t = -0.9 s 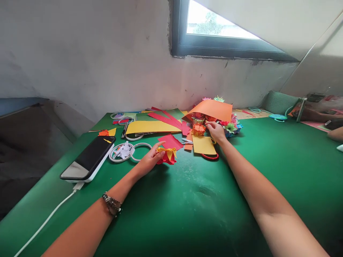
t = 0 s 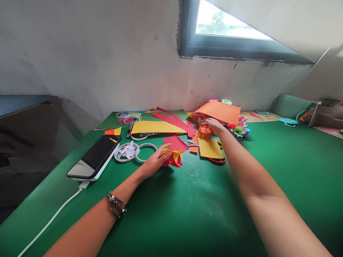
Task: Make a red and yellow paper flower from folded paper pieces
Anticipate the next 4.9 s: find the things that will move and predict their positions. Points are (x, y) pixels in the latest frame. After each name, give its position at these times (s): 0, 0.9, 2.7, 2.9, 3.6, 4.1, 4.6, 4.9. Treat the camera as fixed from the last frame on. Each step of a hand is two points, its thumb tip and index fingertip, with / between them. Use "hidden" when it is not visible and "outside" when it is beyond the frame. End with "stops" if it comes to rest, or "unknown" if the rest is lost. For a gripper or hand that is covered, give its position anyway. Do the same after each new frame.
red and yellow paper flower: (173, 158) (170, 154) (162, 147) (162, 147) (161, 147) (166, 152) (171, 157) (172, 158)
orange and yellow paper flower: hidden (200, 138) (208, 143) stops
left hand: (172, 152)/(172, 146) (168, 147)/(172, 144) (156, 141)/(165, 144) (157, 140)/(165, 144) (155, 139)/(164, 142) (161, 142)/(172, 148) (166, 147)/(179, 153) (168, 148)/(180, 155)

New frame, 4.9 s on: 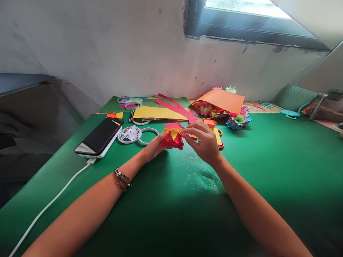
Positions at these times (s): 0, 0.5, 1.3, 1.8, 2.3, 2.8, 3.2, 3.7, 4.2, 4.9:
red and yellow paper flower: (173, 139) (176, 144) (175, 144) (175, 144) (178, 146) (177, 147) (178, 142) stops
left hand: (170, 130)/(181, 137) (173, 135)/(182, 142) (172, 135)/(182, 142) (172, 135)/(183, 143) (175, 137)/(183, 145) (174, 136)/(185, 145) (173, 131)/(184, 139) (177, 137)/(185, 136) (177, 134)/(187, 141) (176, 135)/(187, 140)
right hand: (182, 134)/(180, 136) (187, 129)/(187, 139) (186, 135)/(183, 139) (182, 146)/(182, 138) (188, 137)/(187, 141) (195, 132)/(188, 141) (189, 135)/(190, 139) (190, 135)/(193, 136) (186, 138)/(185, 140) (188, 141)/(184, 144)

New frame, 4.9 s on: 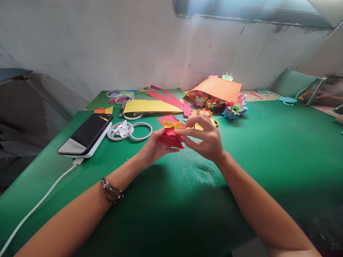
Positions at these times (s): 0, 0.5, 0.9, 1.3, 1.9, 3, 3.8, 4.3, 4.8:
left hand: (168, 128)/(181, 133) (168, 128)/(181, 134) (167, 130)/(181, 135) (165, 128)/(180, 132) (164, 125)/(175, 127) (170, 130)/(174, 127) (174, 129)/(175, 127) (171, 129)/(174, 126) (175, 137)/(174, 126)
right hand: (181, 134)/(176, 137) (185, 130)/(175, 131) (183, 136)/(173, 140) (188, 135)/(178, 129) (179, 136)/(177, 134) (178, 135)/(176, 132) (181, 130)/(180, 134) (180, 136)/(177, 137) (185, 139)/(181, 145)

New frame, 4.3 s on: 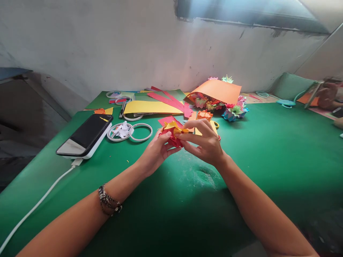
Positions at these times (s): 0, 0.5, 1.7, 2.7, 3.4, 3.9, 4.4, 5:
red and yellow paper flower: (173, 134) (174, 137) (180, 142) (174, 139) (169, 145) (173, 147) (167, 150) (165, 152)
left hand: (172, 131)/(175, 128) (176, 139)/(175, 128) (176, 139)/(182, 131) (169, 128)/(183, 134) (144, 124)/(156, 124) (152, 126)/(162, 128) (140, 125)/(157, 127) (176, 160)/(163, 146)
right hand: (181, 138)/(178, 140) (186, 141)/(182, 147) (179, 158)/(174, 125) (172, 155)/(176, 117) (166, 160)/(168, 125) (181, 124)/(170, 124) (184, 125)/(172, 125) unknown

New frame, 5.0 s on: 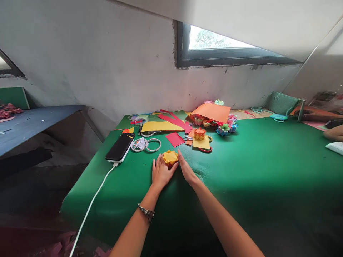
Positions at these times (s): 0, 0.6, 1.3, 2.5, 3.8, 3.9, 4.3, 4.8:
red and yellow paper flower: (170, 158) (169, 158) (168, 160) (158, 156) (152, 149) stops
orange paper strip: (190, 138) (190, 138) (190, 138) (189, 138) (162, 136) (170, 145) (170, 158) (167, 157)
left hand: (177, 163)/(169, 154) (177, 163)/(164, 144) (175, 166)/(163, 144) (165, 156)/(155, 146) (167, 137)/(172, 141) (173, 143)/(177, 150) (173, 145)/(175, 148) (174, 142)/(173, 146)

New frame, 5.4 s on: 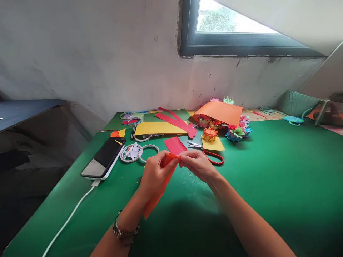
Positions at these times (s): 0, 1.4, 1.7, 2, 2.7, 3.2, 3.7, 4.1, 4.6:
orange paper strip: (162, 184) (163, 185) (162, 185) (161, 185) (161, 184) (163, 182) (170, 163) (169, 162) (166, 174)
left hand: (178, 158)/(174, 167) (175, 158)/(168, 169) (175, 158)/(172, 167) (174, 158)/(169, 169) (173, 157)/(168, 170) (175, 160)/(170, 172) (175, 158)/(167, 171) (173, 158)/(166, 170) (175, 159)/(169, 169)
right hand: (180, 158)/(177, 160) (177, 156)/(174, 159) (175, 158)/(174, 160) (175, 157)/(174, 160) (174, 160)/(176, 160) (173, 163)/(179, 163) (176, 158)/(175, 162) (175, 158)/(174, 161) (173, 164)/(179, 163)

